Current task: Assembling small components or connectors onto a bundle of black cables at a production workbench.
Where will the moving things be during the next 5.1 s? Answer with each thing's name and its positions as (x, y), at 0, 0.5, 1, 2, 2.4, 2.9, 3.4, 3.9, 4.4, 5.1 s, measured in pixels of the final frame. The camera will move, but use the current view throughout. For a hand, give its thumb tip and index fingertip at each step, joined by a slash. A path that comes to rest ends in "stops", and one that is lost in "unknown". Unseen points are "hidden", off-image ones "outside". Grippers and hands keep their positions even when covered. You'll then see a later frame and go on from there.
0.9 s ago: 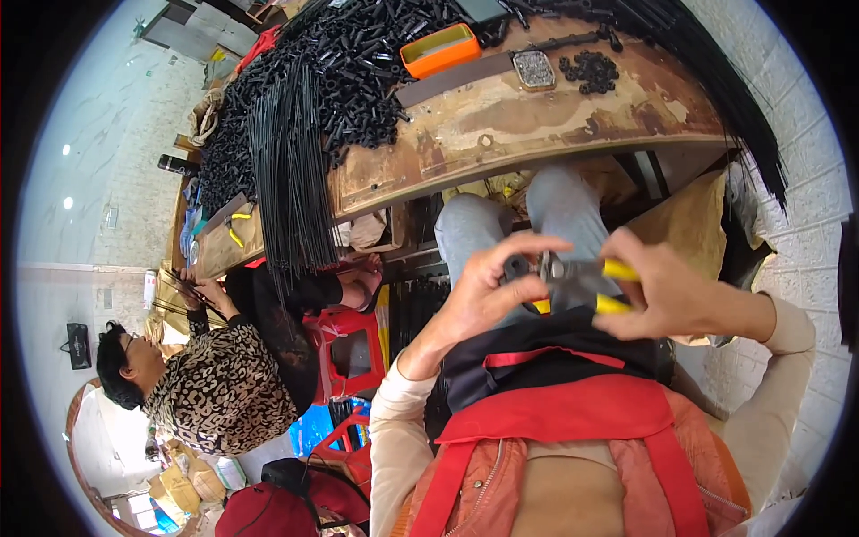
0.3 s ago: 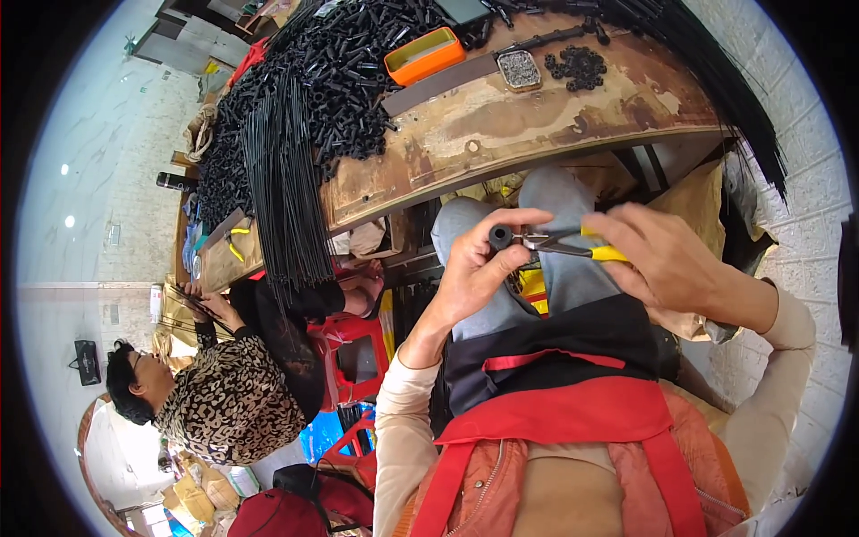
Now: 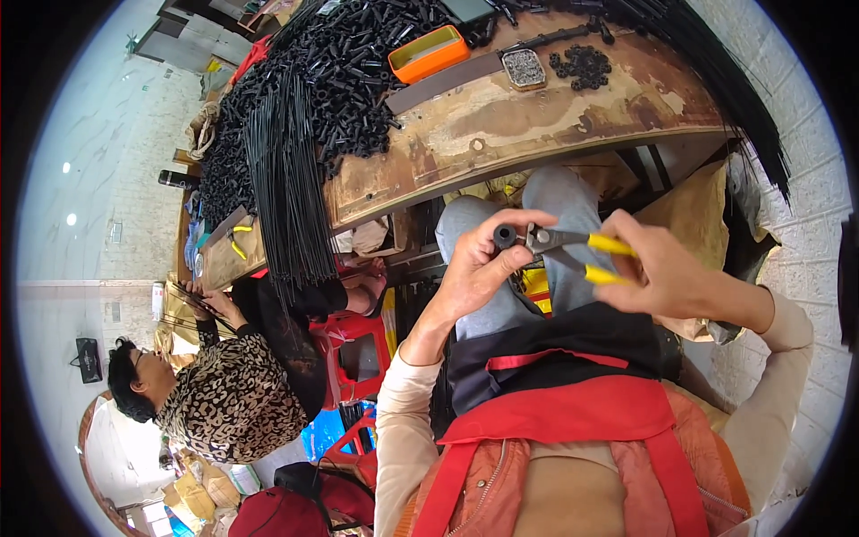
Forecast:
yellow-handled end-cutting pliers: (574, 250) (570, 237) (567, 253) (505, 84) (513, 47) (518, 67) (555, 21) (664, 58) (564, 165) (539, 200)
black rod bundle with round plastic connector: (507, 239) (506, 229) (499, 244) (454, 188) (480, 206) (467, 206) (492, 207) (517, 197) (489, 235) (474, 249)
left hand: (536, 253)/(545, 219) (534, 253)/(545, 214) (527, 257)/(522, 232) (469, 182)/(481, 174) (498, 202)/(501, 182) (448, 195)/(478, 163) (474, 190)/(508, 174) (504, 181)/(533, 174) (467, 223)/(506, 184) (451, 239)/(490, 195)
right hand: (607, 286)/(609, 251) (605, 281)/(592, 253) (578, 272)/(582, 259) (538, 76)/(526, 70) (533, 63)/(536, 62) (512, 95)/(515, 95) (552, 50)/(552, 53) (644, 76)/(639, 77) (527, 212)/(525, 204) (497, 241)/(491, 231)

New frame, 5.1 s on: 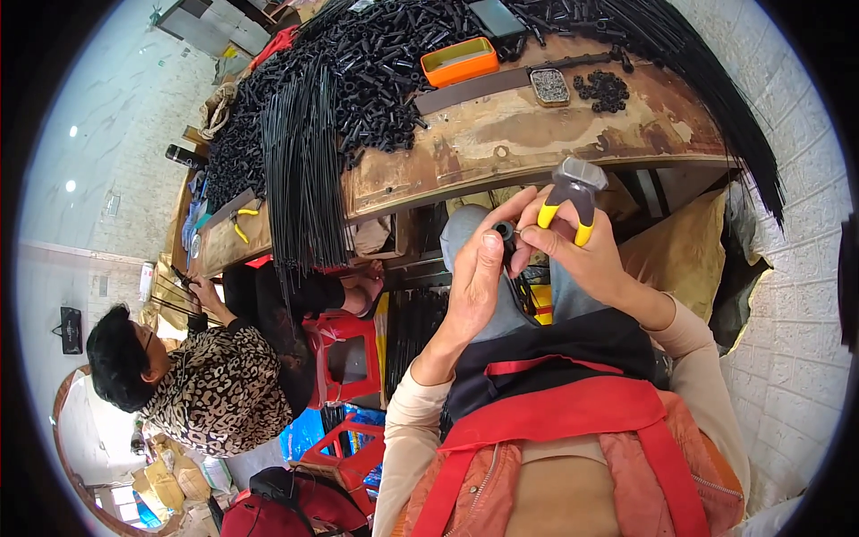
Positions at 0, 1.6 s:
yellow-handled end-cutting pliers: (570, 201) (603, 244)
black rod bundle with round plastic connector: (506, 242) (539, 223)
left hand: (489, 227)/(522, 195) (521, 204)/(550, 231)
right hand: (529, 235)/(523, 226) (612, 259)/(602, 260)

